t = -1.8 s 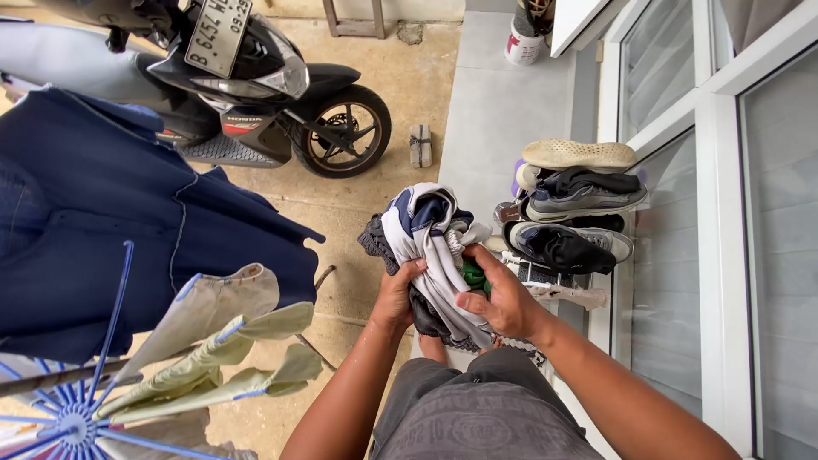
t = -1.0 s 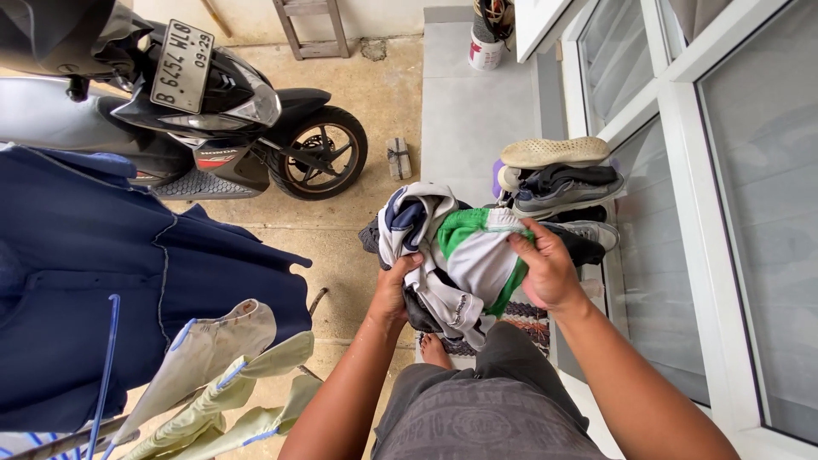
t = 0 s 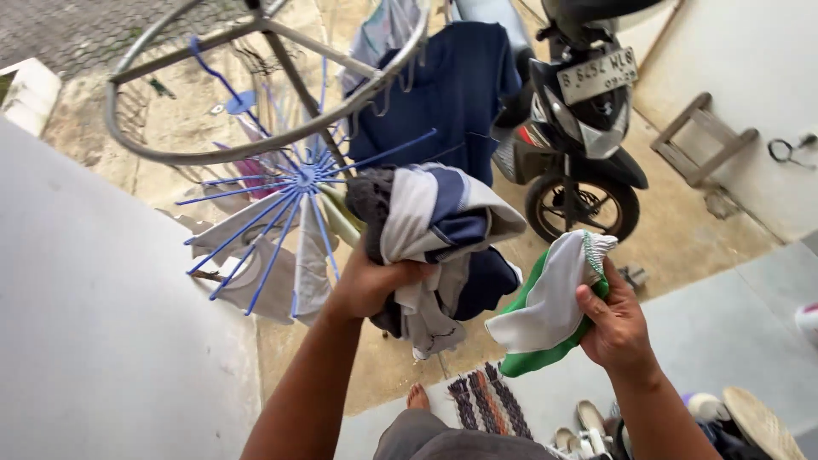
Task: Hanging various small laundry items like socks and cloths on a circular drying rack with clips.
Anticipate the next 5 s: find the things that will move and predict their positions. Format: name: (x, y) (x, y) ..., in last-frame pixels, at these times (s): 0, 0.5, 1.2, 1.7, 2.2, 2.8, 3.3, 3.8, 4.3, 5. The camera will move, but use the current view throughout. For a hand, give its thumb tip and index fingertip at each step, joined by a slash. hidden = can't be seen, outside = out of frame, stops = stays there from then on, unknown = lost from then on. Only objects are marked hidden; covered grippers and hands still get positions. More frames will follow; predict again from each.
green and white shorts: (552, 304) (428, 256) (446, 254) (479, 238) (498, 242) (493, 239) (487, 236) (485, 236) (484, 238) (482, 280)
black underwear: (371, 204) (211, 165) (203, 178) (274, 98) (337, 141) (334, 141) (332, 138) (317, 176) (317, 168) (317, 168)
light grey shirt with navy trim: (441, 230) (255, 145) (258, 141) (352, 48) (402, 88) (397, 79) stops
left hand: (428, 270)/(424, 227) (230, 112)/(222, 105) (212, 110)/(210, 111) outside (335, 35)/(317, 86) (326, 82)/(315, 103) (314, 97)/(298, 82) (295, 121)/(257, 88) (371, 174)/(369, 159) (491, 293)/(478, 291)
right hand: (583, 288)/(587, 251) (459, 222)/(460, 186) (466, 211)/(463, 186) (494, 197)/(486, 175) (511, 195)/(505, 176) (504, 193)/(497, 175) (499, 188)/(490, 172) (495, 189)/(488, 175) (500, 194)/(485, 187) (477, 280)/(483, 279)

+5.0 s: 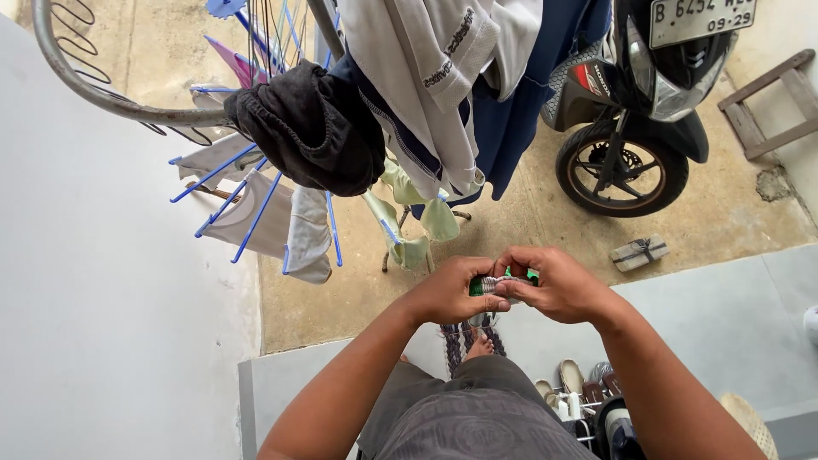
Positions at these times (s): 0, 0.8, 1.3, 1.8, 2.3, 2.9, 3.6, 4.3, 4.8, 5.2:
green and white shorts: (501, 285) (450, 362) (520, 350) outside (563, 323) (561, 310) (479, 317) (569, 344) (703, 262) (709, 207)
left hand: (509, 304)/(493, 294) (401, 314)/(393, 319) (467, 294)/(472, 287) (657, 235)/(683, 189) (535, 256)/(543, 255) (569, 298)/(569, 288) (419, 310)/(410, 308) (434, 265)/(422, 287) (516, 173)/(509, 187) (528, 122)/(517, 128)
right hand: (496, 286)/(503, 284) (525, 408)/(531, 407) (592, 399)/(624, 391) outside (688, 342)/(675, 327) (554, 313)/(550, 303) (517, 315)/(500, 304) (751, 359)/(741, 352) outside outside

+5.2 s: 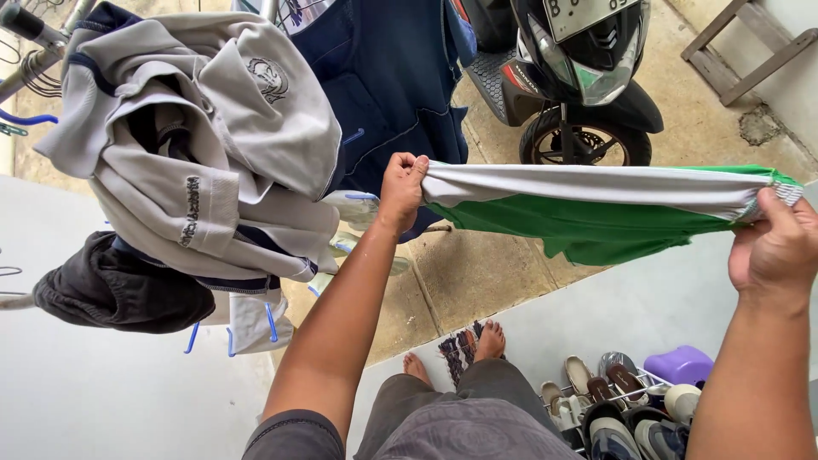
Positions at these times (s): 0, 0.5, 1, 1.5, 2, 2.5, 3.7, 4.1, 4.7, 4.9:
green and white shorts: (607, 208) (552, 207) (427, 314) (230, 420) (244, 451) (309, 459) (265, 334) (258, 330) (256, 312) (253, 301)
left hand: (424, 157)/(416, 164) (418, 203)/(427, 194) (368, 305)/(379, 293) (224, 377)/(234, 349) (223, 344)/(242, 345) (265, 315)/(283, 308) (275, 256)/(284, 251) (271, 246)/(278, 246) (269, 268)/(272, 266) (268, 247)/(267, 247)
right hand: (761, 193)/(760, 188) (659, 188)/(658, 183) (475, 292)/(481, 296) (261, 384)/(261, 371) (345, 459)/(347, 445) outside (285, 406)/(298, 386) (285, 395)/(297, 375) (274, 361)/(281, 339) (271, 360)/(278, 337)

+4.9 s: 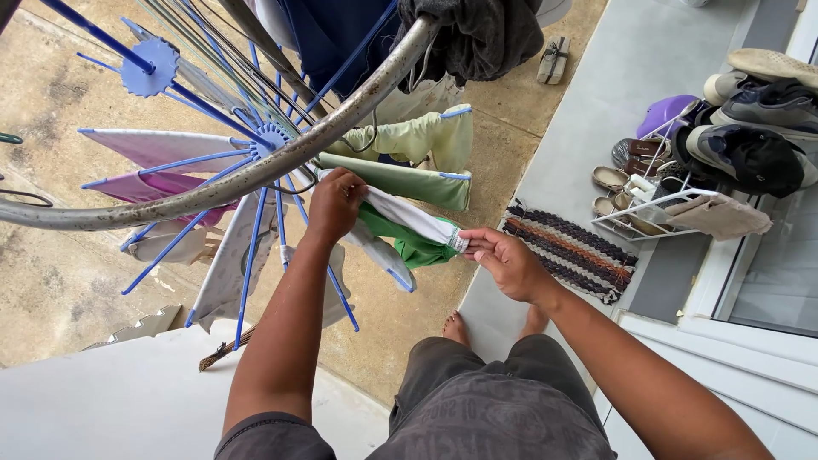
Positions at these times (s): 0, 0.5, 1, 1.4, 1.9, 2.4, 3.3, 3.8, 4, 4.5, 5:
green and white shorts: (412, 225) (398, 215) (406, 222) (416, 227) (383, 228) stops
black underwear: (479, 36) (479, 36) (479, 36) (479, 36) (479, 36) (490, 30) (401, 357) (364, 406) (354, 405) (393, 393) (374, 373)
left hand: (366, 187)/(364, 190) (348, 185)/(349, 183) (362, 197)/(361, 190) (383, 202)/(382, 193) (482, 137)/(491, 114) (439, 10)/outside (309, 380)/(295, 405) outside/(305, 453) outside (370, 398)/(340, 380) (374, 407)/(356, 381)
right hand: (478, 256)/(462, 236) (456, 255)/(437, 233) (457, 244)/(445, 221) (458, 240)/(448, 218) (549, 66)/(547, 59) outside (454, 371)/(417, 381) (378, 399)/(368, 421) (374, 383)/(363, 402) (375, 385)/(361, 376) (402, 374)/(356, 356)

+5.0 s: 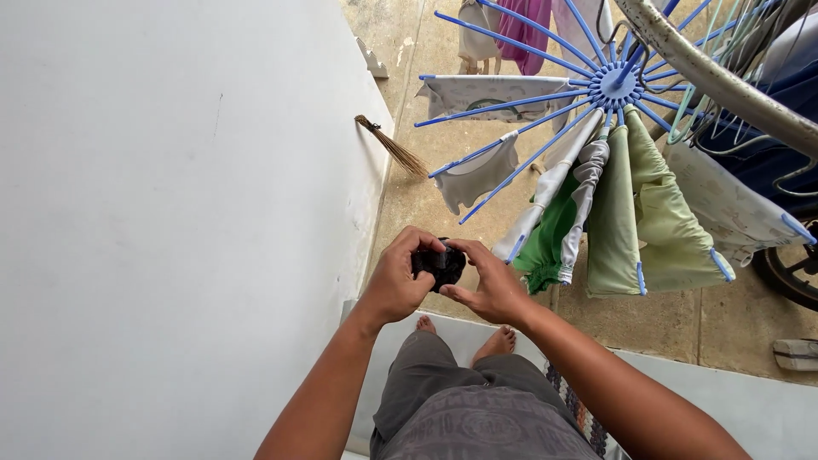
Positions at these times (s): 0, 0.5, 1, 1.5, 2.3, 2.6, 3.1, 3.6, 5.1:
black underwear: (438, 264) (398, 252) (357, 202) (360, 229) (321, 216) (373, 280) (341, 217) (319, 238) (344, 239)
left hand: (424, 274)/(441, 252) (359, 234)/(364, 227) (294, 196)/(292, 191) (289, 220)/(292, 227) (232, 207)/(240, 188) (309, 257)/(318, 258) (299, 192)/(319, 195) (331, 270)/(337, 253) (333, 226)/(351, 212)
right hand: (446, 289)/(447, 243) (421, 252)/(412, 230) (407, 191)/(405, 189) (422, 215)/(422, 217) (404, 200)/(390, 174) (440, 266)/(435, 256) (368, 285)/(377, 271) (364, 243)/(354, 246) (347, 215)/(339, 218)

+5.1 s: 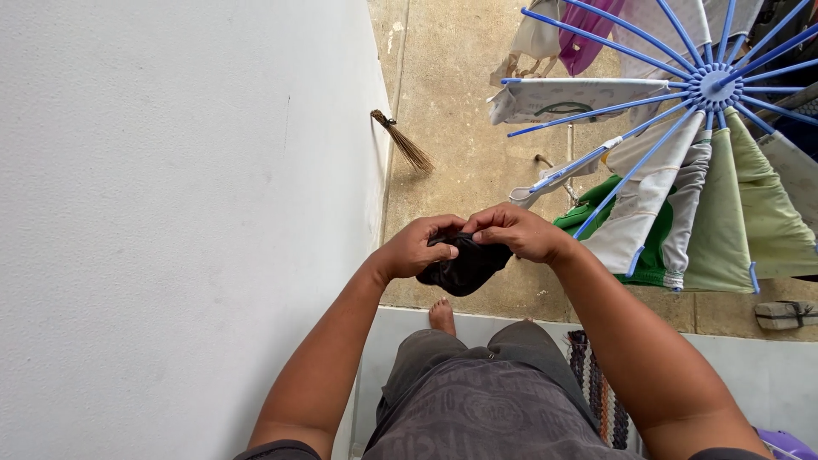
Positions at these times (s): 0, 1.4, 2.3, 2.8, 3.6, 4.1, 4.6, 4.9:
black underwear: (465, 262) (437, 284) (487, 139) (534, 136) (555, 147) stops
left hand: (461, 250)/(475, 231) (409, 267)/(413, 272) (453, 127)/(451, 128) (497, 125)/(494, 127) (489, 147)/(486, 149) (529, 172)/(529, 167) outside outside
right hand: (474, 236)/(466, 240) (454, 258)/(456, 270) (508, 124)/(504, 125) (554, 120)/(555, 119) (580, 140)/(584, 135) (674, 259)/(675, 254) outside outside

